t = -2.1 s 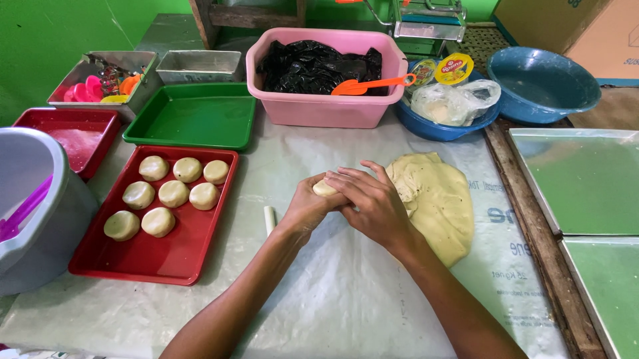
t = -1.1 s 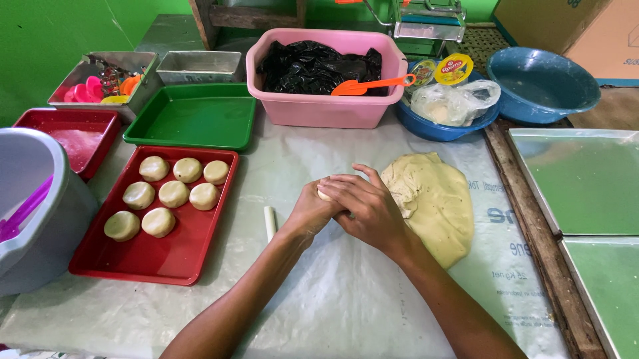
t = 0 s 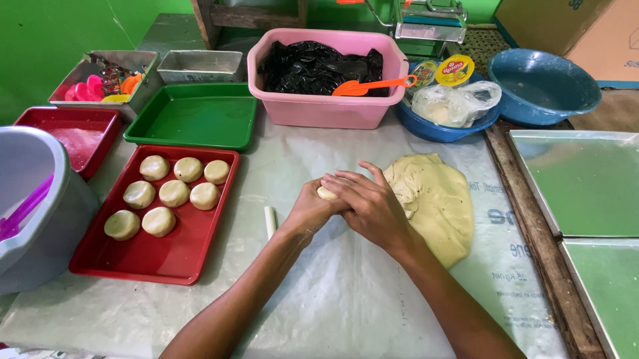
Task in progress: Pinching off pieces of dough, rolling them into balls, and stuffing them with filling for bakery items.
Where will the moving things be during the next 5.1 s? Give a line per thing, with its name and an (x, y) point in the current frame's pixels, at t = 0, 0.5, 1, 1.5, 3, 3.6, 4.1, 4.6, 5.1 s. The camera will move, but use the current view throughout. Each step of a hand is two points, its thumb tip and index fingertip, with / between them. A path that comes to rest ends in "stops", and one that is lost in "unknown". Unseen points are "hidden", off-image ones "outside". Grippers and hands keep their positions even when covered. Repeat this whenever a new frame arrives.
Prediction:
round filled dough bun: (327, 192) (329, 191) (321, 180) (340, 189) (344, 192) (347, 194) (343, 187) (345, 186) (337, 187)
left hand: (361, 201)/(348, 193) (362, 204)/(350, 193) (330, 170)/(333, 168) (348, 184)/(328, 148) (348, 180)/(326, 150) (362, 203)/(340, 148) (349, 175)/(343, 155) (343, 177)/(337, 156) (347, 176)/(328, 151)
right hand: (330, 201)/(322, 182) (332, 203)/(323, 176) (326, 208)/(337, 157) (326, 203)/(329, 170) (334, 208)/(326, 165) (335, 212)/(330, 179) (329, 205)/(325, 166) (352, 180)/(332, 162) (332, 201)/(335, 174)

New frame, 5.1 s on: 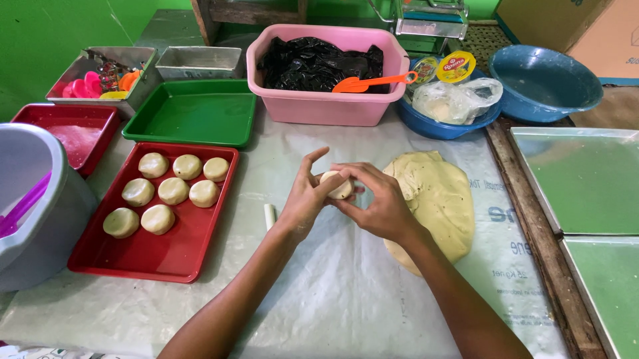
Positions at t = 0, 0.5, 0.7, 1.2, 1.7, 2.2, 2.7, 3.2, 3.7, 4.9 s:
round filled dough bun: (336, 184) (352, 191) (358, 192) (360, 190) (335, 185) (345, 196) (348, 197) (343, 197) (339, 198) (335, 183)
left hand: (347, 173)/(327, 149) (364, 200)/(336, 151) (364, 200)/(343, 157) (343, 177)/(342, 164) (319, 168)/(316, 153) (352, 205)/(337, 163) (356, 214)/(340, 162) (353, 207)/(337, 160) (346, 194)/(332, 161) (325, 169)/(337, 170)
right hand: (332, 198)/(334, 172) (337, 196)/(337, 180) (343, 191)/(346, 183) (335, 194)/(344, 180) (327, 205)/(326, 165) (325, 210)/(324, 181) (336, 209)/(328, 193) (324, 208)/(323, 176) (323, 207)/(321, 183) (330, 197)/(336, 169)

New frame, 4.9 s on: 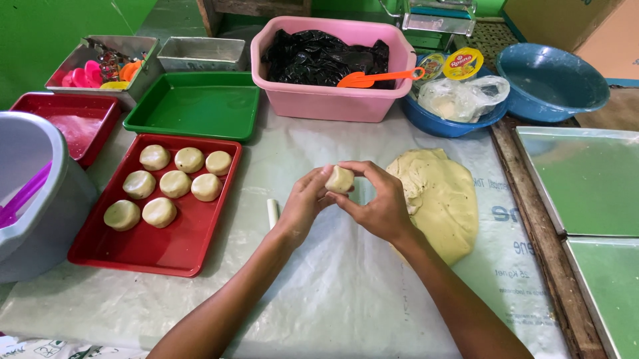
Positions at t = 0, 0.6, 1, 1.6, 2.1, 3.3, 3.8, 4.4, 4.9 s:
round filled dough bun: (339, 179) (332, 181) (336, 188) (341, 198) (349, 196) (350, 193) (348, 200) stops
left hand: (329, 165)/(341, 166) (334, 170)/(345, 181) (344, 175)/(351, 185) (361, 201)/(352, 203) (358, 210)/(350, 192) (352, 198)/(344, 174) (344, 186)/(328, 171) (353, 201)/(335, 160) (354, 206)/(333, 158)
right hand: (334, 194)/(341, 165) (326, 196)/(335, 167) (328, 208)/(328, 165) (329, 219)/(327, 184) (333, 213)/(331, 185) (329, 208)/(336, 178) (324, 217)/(324, 187) (330, 223)/(320, 182) (327, 229)/(322, 186)

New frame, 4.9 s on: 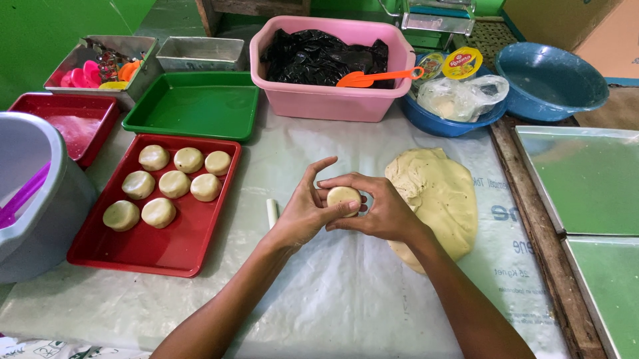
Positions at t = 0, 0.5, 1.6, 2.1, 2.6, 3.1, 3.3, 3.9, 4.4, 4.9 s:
round filled dough bun: (343, 200) (343, 201) (345, 200) (331, 199) (350, 175) (203, 193) (182, 213) (183, 220) (192, 214) (192, 214)
left hand: (353, 206)/(332, 158) (353, 213)/(336, 158) (328, 179)/(343, 174) (297, 166)/(327, 178) (282, 165)/(314, 172) (323, 190)/(339, 199) (328, 186)/(323, 187) (326, 197)/(323, 195) (329, 199)/(334, 201) (373, 188)/(362, 177)
right hand: (326, 229)/(322, 186) (328, 226)/(321, 186) (318, 219)/(339, 188) (324, 226)/(321, 175) (337, 195)/(336, 161) (179, 231)/(153, 191) (167, 233)/(149, 213) (164, 237)/(151, 216) (327, 163)/(328, 145) (395, 160)/(393, 152)

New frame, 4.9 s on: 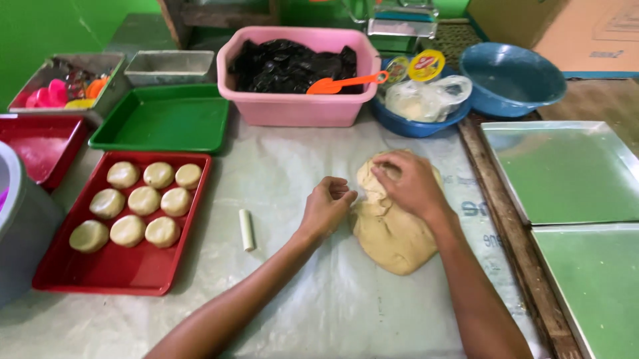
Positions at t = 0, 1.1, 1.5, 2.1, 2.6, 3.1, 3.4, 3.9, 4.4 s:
small lump of dough: hidden hidden hidden (399, 187) (390, 183) (403, 192) (420, 196) (453, 189) (430, 180)
large dough mass: (396, 216) (418, 220) (417, 221) (429, 216) (430, 218) (424, 216) (423, 218) stops
left hand: (356, 197)/(347, 186) (397, 242)/(379, 221) (402, 246)/(386, 214) (396, 220)/(377, 186) (390, 227)/(377, 178) (412, 242)/(399, 196) (408, 242)/(403, 204) (400, 241)/(404, 211) (403, 231)/(393, 218)
right hand: (375, 171)/(373, 164) (394, 180)/(392, 177) (394, 175)/(392, 175) (386, 183)/(386, 200) (390, 163)/(392, 198) (407, 157)/(403, 193) (431, 148)/(418, 188) (484, 146)/(467, 175) (458, 152)/(432, 160)

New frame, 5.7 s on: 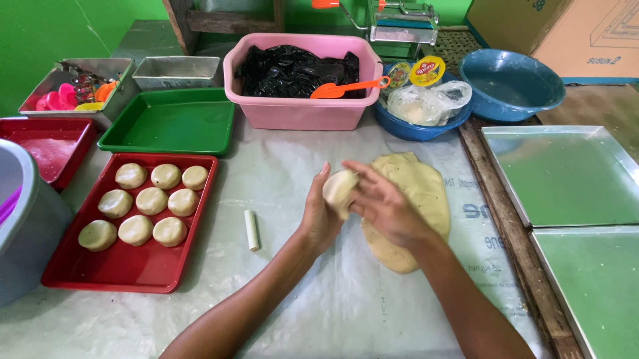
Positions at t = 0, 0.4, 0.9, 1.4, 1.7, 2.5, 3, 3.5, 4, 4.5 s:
small lump of dough: (339, 190) (334, 192) (329, 201) (327, 202) (335, 189) (298, 179) (298, 196) (317, 213) (317, 207) (313, 204)
left hand: (322, 165)/(356, 171) (350, 186)/(352, 171) (334, 177)/(339, 190) (331, 178)/(334, 199) (326, 175)/(337, 169) (304, 173)/(304, 161) (304, 177)/(309, 181) (326, 180)/(338, 201) (334, 184)/(339, 202) (337, 194)/(328, 211)
right hand: (354, 196)/(345, 162) (337, 204)/(340, 182) (385, 209)/(376, 201) (392, 213)/(379, 204) (384, 198)/(376, 192) (347, 235)/(344, 234) (336, 208)/(338, 209) (322, 209)/(320, 206) (321, 219)/(324, 214) (337, 201)/(333, 192)

